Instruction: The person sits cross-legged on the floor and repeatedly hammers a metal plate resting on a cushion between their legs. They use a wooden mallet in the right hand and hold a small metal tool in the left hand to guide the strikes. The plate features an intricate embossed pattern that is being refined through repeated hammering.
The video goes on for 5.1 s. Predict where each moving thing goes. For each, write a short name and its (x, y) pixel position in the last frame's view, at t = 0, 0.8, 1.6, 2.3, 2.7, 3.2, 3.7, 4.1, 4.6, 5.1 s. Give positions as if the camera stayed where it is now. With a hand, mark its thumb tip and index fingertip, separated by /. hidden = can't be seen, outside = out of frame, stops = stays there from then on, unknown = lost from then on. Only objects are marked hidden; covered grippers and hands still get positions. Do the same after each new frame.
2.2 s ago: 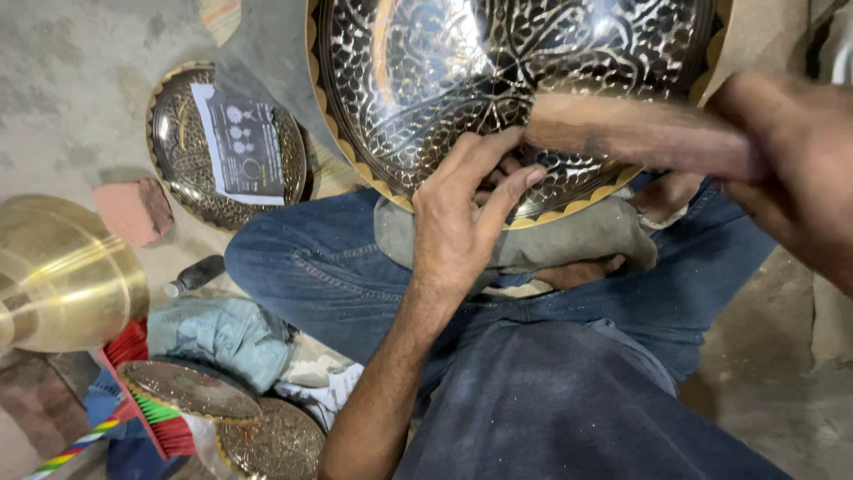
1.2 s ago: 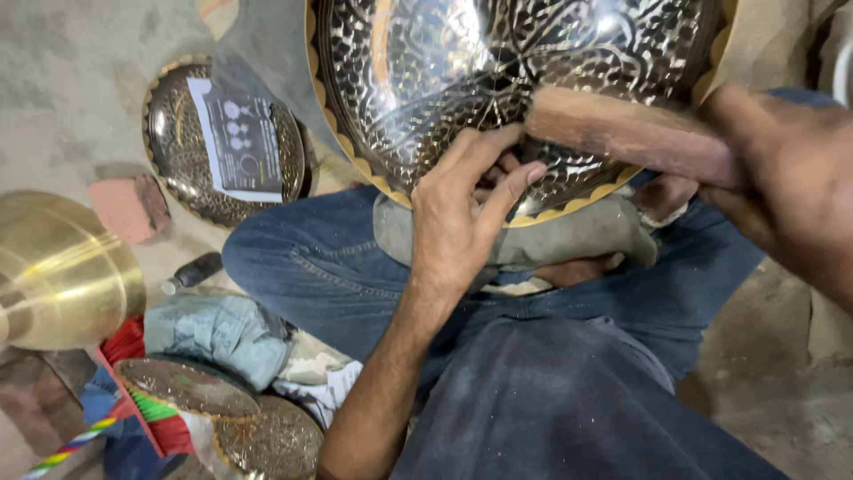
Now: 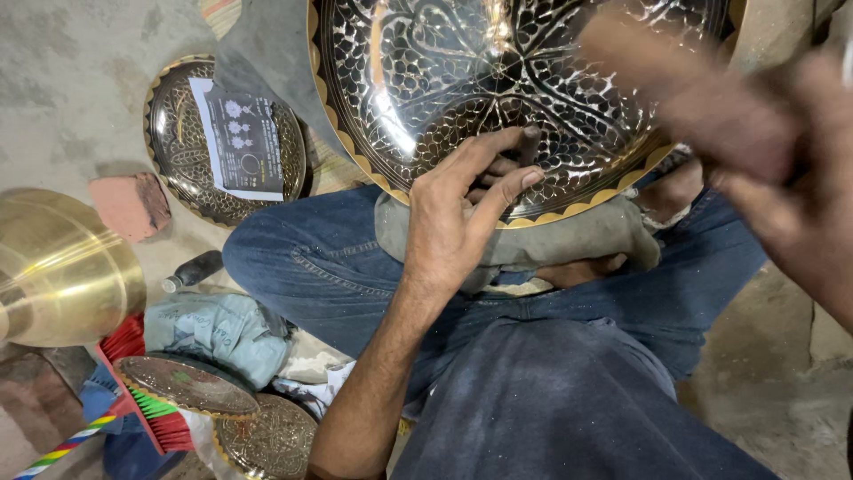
wooden block mallet: (693, 96) (689, 94) (651, 152) (684, 156) (642, 171) (700, 149) (695, 139) (682, 140) (705, 68) (682, 131)
small metal chisel: (526, 147) (528, 147) (530, 151) (533, 152) (531, 160) (536, 157) (537, 161) (539, 162) (513, 144) (478, 147)
large black engraved brass plate: (525, 61) (525, 61) (525, 61) (525, 61) (525, 61) (525, 61) (525, 61) (525, 61) (504, 58) (542, 63)
left hand: (534, 177)/(522, 136) (533, 177)/(523, 137) (523, 178)/(522, 133) (524, 180)/(523, 138) (529, 182)/(526, 138) (527, 186)/(526, 141) (527, 187)/(527, 143) (529, 189)/(530, 142) (528, 168)/(512, 132) (498, 168)/(477, 137)
right hand: (694, 161)/(713, 105) (695, 187)/(706, 147) (694, 218)/(715, 162) (689, 219)/(728, 172) (693, 225)/(713, 169) (682, 216)/(713, 167) (688, 215)/(710, 162) (689, 229)/(710, 170) (661, 144)/(707, 115) (627, 185)/(665, 153)

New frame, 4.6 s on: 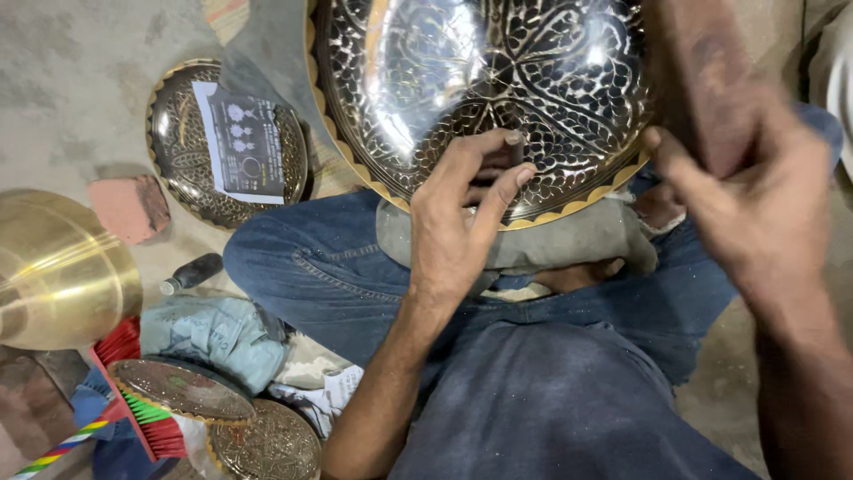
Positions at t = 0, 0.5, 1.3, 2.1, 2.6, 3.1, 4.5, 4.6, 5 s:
wooden block mallet: (701, 77) (679, 138) (599, 142) (580, 73) (584, 121) (606, 185) (573, 123) (571, 94) (575, 85)
small metal chisel: (513, 149) (478, 152) hidden (494, 153) (473, 191) (470, 229) (490, 156) (492, 151) (492, 146)
large black engraved brass plate: (507, 64) (543, 70) (527, 67) stops
left hand: (528, 173)/(512, 138) (498, 174)/(478, 143) (497, 179)/(483, 138) (500, 177)/(479, 141) (491, 190)/(478, 159) (500, 203)/(482, 171) (499, 179)/(485, 154) (499, 173)/(479, 142) (498, 171)/(477, 139)
right hand: (658, 151)/(703, 124) (625, 191)/(662, 160) (691, 170)/(677, 97) (671, 138)/(663, 75) (675, 158)/(678, 79) (684, 178)/(678, 117) (664, 167)/(663, 89) (656, 150)/(655, 76) (670, 148)/(651, 68)

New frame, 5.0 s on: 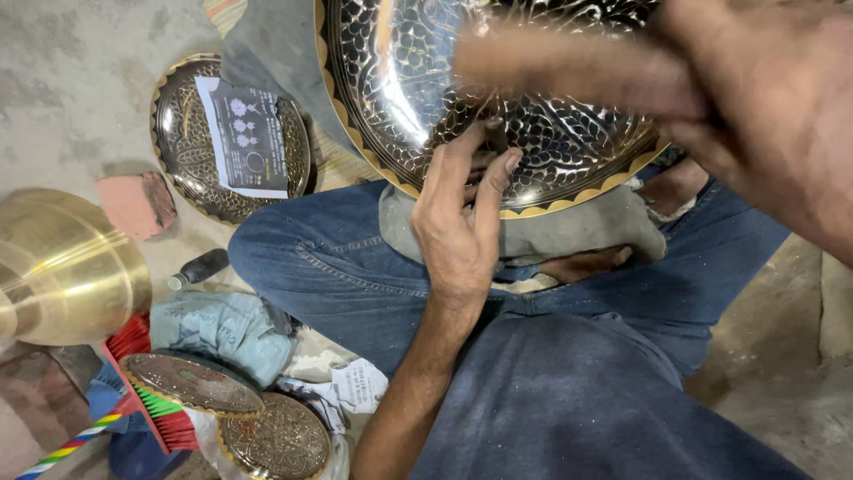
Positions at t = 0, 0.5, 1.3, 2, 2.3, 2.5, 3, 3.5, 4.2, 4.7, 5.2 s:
wooden block mallet: (580, 72) (577, 85) (587, 122) (601, 110) (594, 101) (589, 118) (578, 71) (589, 123) (578, 116) (565, 118) (567, 76)
right hand: (679, 134)/(658, 51) (654, 125)/(653, 59) (672, 136)/(660, 57) (684, 136)/(673, 59) (665, 124)/(653, 46) (674, 126)/(656, 63) (655, 109)/(642, 18) (670, 143)/(655, 60) (655, 120)/(647, 61) (665, 131)/(661, 69) (641, 140)/(642, 66)

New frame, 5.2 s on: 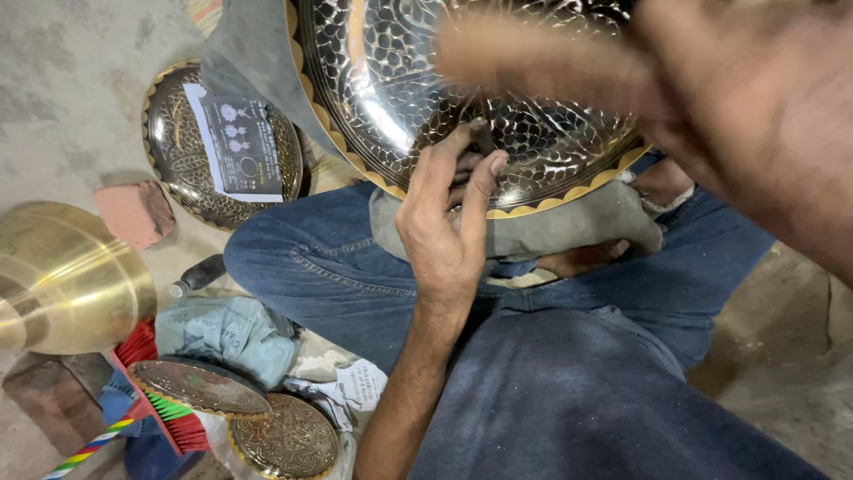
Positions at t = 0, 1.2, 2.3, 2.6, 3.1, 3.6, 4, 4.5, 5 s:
wooden block mallet: (557, 67) (588, 108) (586, 64) (587, 83) (596, 115) (604, 110) (591, 64) (602, 125) (623, 37)
right hand: (635, 129)/(634, 53) (661, 153)/(673, 74) (684, 151)/(673, 73) (680, 144)/(672, 58) (657, 141)/(653, 64) (683, 141)/(667, 67) (675, 139)/(660, 65) (682, 163)/(675, 95) (677, 127)/(667, 46)

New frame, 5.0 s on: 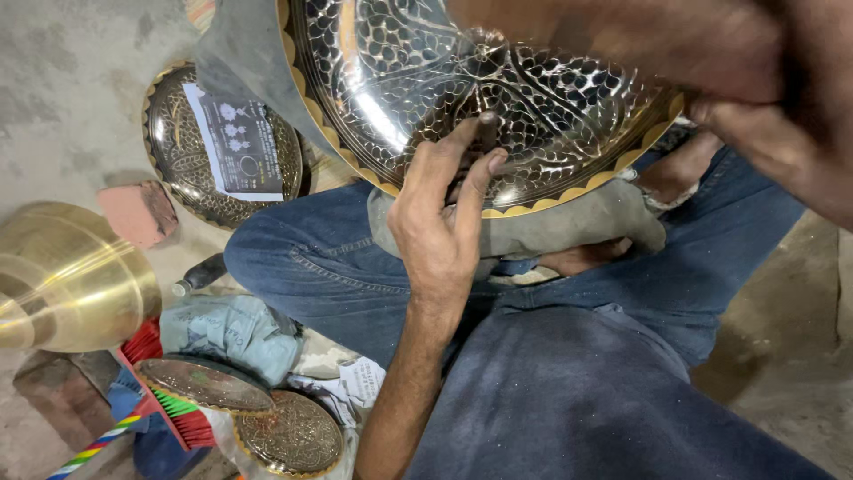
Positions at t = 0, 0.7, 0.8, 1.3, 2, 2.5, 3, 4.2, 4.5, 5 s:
wooden block mallet: (626, 29) (597, 111) (581, 122) (760, 57) (697, 36) (637, 109) (622, 92) (627, 97) (640, 82) (688, 51)
small metal chisel: (486, 132) (482, 139) (478, 139) (461, 138) (525, 114) (517, 132) hidden hidden (525, 126) (525, 126)
large black engraved brass plate: (497, 49) (497, 49) (497, 49) (504, 52) (476, 38) (481, 50) stops
left hand: (491, 161)/(473, 123) (480, 164)/(470, 123) (481, 166)/(470, 125) (478, 164)/(457, 128) (546, 138)/(522, 104) (523, 139)/(512, 100) (529, 146)/(509, 109) (530, 151)/(511, 110) stops
right hand: (682, 121)/(671, 38) (678, 172)/(689, 90) (682, 175)/(691, 97) (661, 139)/(739, 87) (640, 108)/(692, 43) (719, 147)/(699, 63) (705, 127)/(698, 69) (704, 120)/(702, 61) (696, 142)/(697, 62) (684, 141)/(690, 78)

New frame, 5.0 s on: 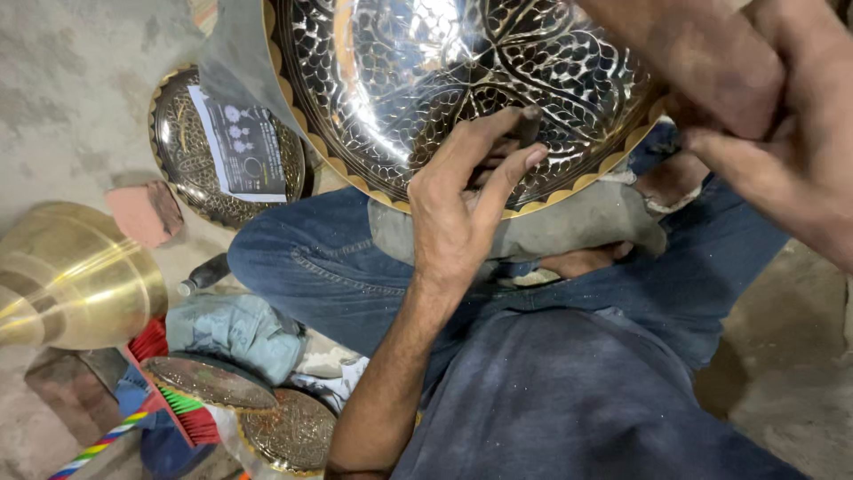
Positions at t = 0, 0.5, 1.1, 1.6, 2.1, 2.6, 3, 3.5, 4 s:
wooden block mallet: (693, 51) (631, 112) (628, 115) (658, 121) (692, 100) (632, 137) (690, 90) (692, 59) (690, 92)
small metal chisel: (528, 127) (524, 138) (522, 142) (532, 134) (535, 138) (529, 144) (529, 128) (533, 120) (502, 139)
large black engraved brass plate: (477, 56) (477, 56) (477, 56) (477, 56) (477, 56) (477, 56) (477, 56) (499, 37) (519, 43)
left hand: (530, 155)/(517, 113) (529, 157)/(512, 116) (525, 159)/(514, 116) (528, 158)/(523, 118) (535, 165)/(530, 119) (529, 163)/(525, 120) (539, 153)/(524, 112) (544, 150)/(527, 108) (519, 165)/(500, 129)
right hand: (689, 142)/(696, 78) (695, 150)/(711, 83) (694, 156)/(713, 89) (693, 173)/(722, 107) (692, 186)/(721, 140) (689, 182)/(722, 125) (696, 177)/(729, 109) (634, 133)/(690, 82) (624, 151)/(682, 107)

